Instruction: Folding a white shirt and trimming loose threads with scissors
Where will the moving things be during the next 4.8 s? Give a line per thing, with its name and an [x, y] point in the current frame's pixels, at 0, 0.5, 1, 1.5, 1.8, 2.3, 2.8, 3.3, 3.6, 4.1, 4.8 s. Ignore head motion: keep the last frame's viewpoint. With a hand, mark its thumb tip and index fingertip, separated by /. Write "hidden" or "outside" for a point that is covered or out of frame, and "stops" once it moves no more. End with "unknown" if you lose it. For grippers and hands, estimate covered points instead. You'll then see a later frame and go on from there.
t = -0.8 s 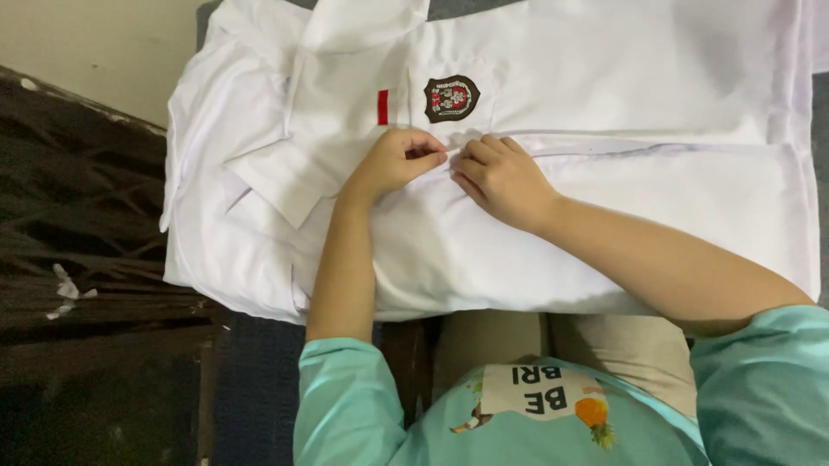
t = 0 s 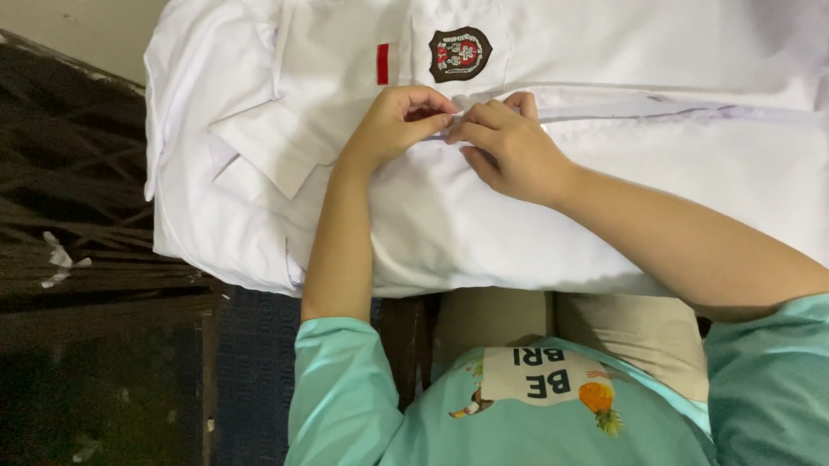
left hand: [449, 119]/[457, 115] [451, 126]/[457, 122] [453, 134]/[454, 132] [460, 146]/[459, 142] [456, 150]/[450, 132] [460, 154]/[457, 147] [409, 98]/[399, 87] [287, 83]/[268, 84] [281, 83]/[265, 85] [276, 86]/[265, 91] [530, 141]/[528, 131]
right hand: [470, 147]/[450, 141] [460, 145]/[466, 142] [460, 137]/[473, 142] [465, 133]/[474, 125] [466, 131]/[480, 136] [472, 131]/[478, 134] [462, 144]/[480, 133] [490, 150]/[502, 133] [547, 140]/[553, 133] [618, 128]/[613, 131] [589, 133]/[603, 127]

